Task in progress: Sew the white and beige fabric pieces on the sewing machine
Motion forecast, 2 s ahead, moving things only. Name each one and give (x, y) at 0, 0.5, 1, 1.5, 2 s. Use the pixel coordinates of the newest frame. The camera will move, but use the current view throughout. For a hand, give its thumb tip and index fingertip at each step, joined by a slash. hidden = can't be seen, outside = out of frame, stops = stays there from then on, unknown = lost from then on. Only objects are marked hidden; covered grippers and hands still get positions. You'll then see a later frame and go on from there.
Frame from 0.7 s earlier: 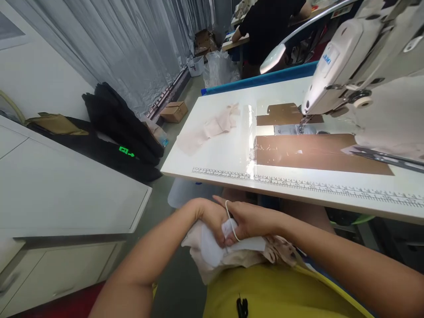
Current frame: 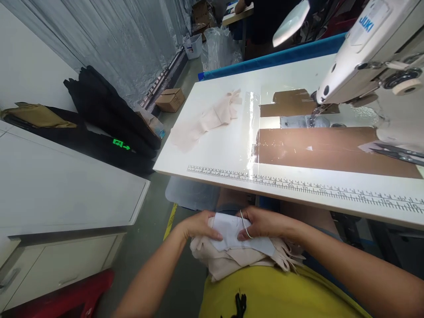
bundle of beige fabric with white pattern piece: (235, 247) (238, 240) (252, 254) (254, 226) (252, 210)
white elastic band: (244, 225) (242, 225) (251, 233) (242, 230) hidden
left hand: (225, 242)/(228, 231) (229, 230)/(230, 219) (247, 229)/(242, 238) (223, 230)/(209, 229) (230, 245)/(226, 206)
right hand: (241, 244)/(240, 237) (232, 238)/(231, 230) unknown

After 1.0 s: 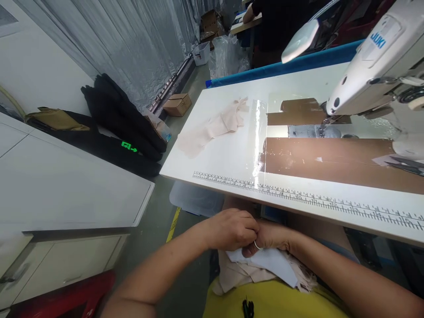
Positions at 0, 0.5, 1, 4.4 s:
bundle of beige fabric with white pattern piece: (257, 267) (259, 239) (259, 222) hidden
white elastic band: (256, 245) (247, 242) hidden hidden
black thread snips: (409, 165) (409, 165) (409, 165) (399, 172)
left hand: (252, 240)/(247, 249) (228, 240)/(214, 238) (235, 257)/(231, 215) unknown

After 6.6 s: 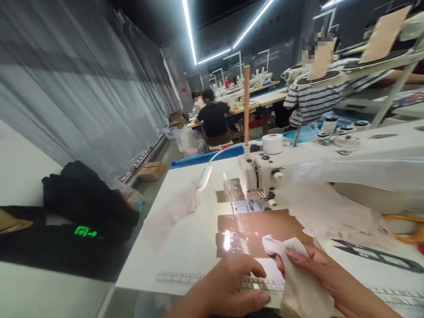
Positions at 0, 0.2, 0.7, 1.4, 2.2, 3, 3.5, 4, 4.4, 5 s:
white and beige fabric piece: (297, 274) (263, 268) (240, 236) hidden hidden (244, 230) (242, 230) (235, 227) (239, 221) (239, 216)
sheer beige fabric piece: (172, 215) (172, 215) (178, 206) (181, 209) (182, 211) (175, 211) stops
left hand: (270, 303)/(270, 281) (247, 294)/(255, 277) (175, 216)/(176, 209) (171, 204)/(175, 199) (168, 206)/(175, 198) (194, 209)/(198, 210) (226, 203)/(225, 206) (219, 196)/(214, 186) (237, 210)/(239, 204) (245, 205)/(245, 205)
right hand: (281, 249)/(278, 260) (253, 247)/(254, 264) (227, 213)/(235, 225) (195, 193)/(190, 187) (190, 187)/(185, 181) (275, 232)/(270, 228) (253, 230)/(257, 233) (255, 235)/(257, 236) (269, 224)/(260, 225) (267, 221)/(255, 219)

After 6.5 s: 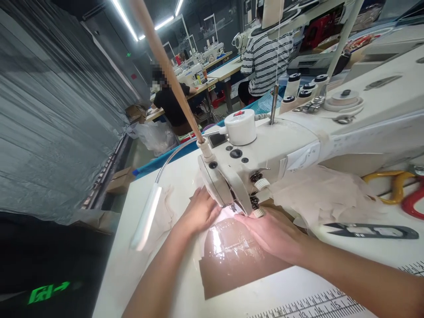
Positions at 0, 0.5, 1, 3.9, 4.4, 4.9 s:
white and beige fabric piece: (222, 214) (218, 211) (221, 204) stops
left hand: (224, 210)/(227, 207) (206, 219)/(220, 213) (227, 213)/(230, 219) (223, 213)/(228, 213) (222, 211)/(225, 217) (222, 212)/(225, 215)
right hand: (254, 223)/(241, 224) (252, 219)/(242, 220) stops

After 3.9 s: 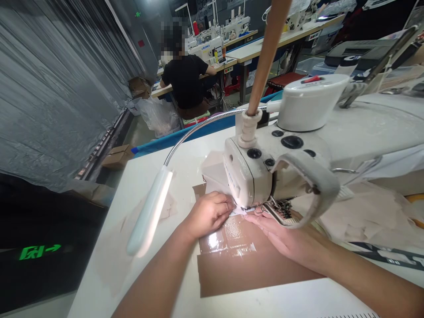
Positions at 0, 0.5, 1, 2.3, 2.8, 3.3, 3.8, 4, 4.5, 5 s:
white and beige fabric piece: (227, 196) (226, 197) (225, 198) (231, 277) (237, 261) (246, 266) (255, 279) (256, 280) (257, 286) (257, 287)
left hand: (232, 209)/(237, 211) (231, 207)/(232, 214) (231, 209)/(233, 211) (265, 316)/(272, 281) (258, 268)/(248, 234) (241, 241)/(237, 252) (261, 248)/(254, 250) (257, 246)/(254, 250) (250, 259)/(258, 268) (260, 263)/(260, 262)

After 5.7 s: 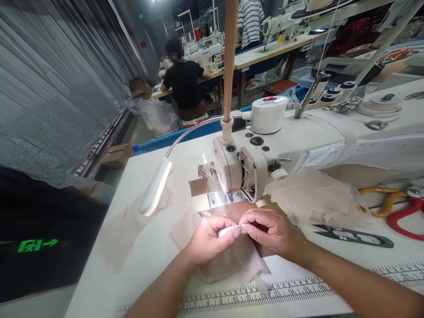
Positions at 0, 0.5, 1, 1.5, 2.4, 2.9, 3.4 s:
white and beige fabric piece: (235, 253) (232, 250) (227, 243) (226, 244) (230, 238) (230, 229) (235, 224)
left hand: (240, 231)/(240, 234) (237, 225)/(241, 230) (228, 217)/(230, 221) (232, 218)/(230, 223) (224, 223)/(225, 202) (226, 237)/(226, 216) (232, 229)/(233, 212)
right hand: (244, 225)/(245, 233) (244, 221)/(237, 226) (243, 243)/(255, 244) (247, 251)/(260, 249) (260, 236)/(285, 241) (245, 224)/(239, 224) (246, 224)/(240, 224)

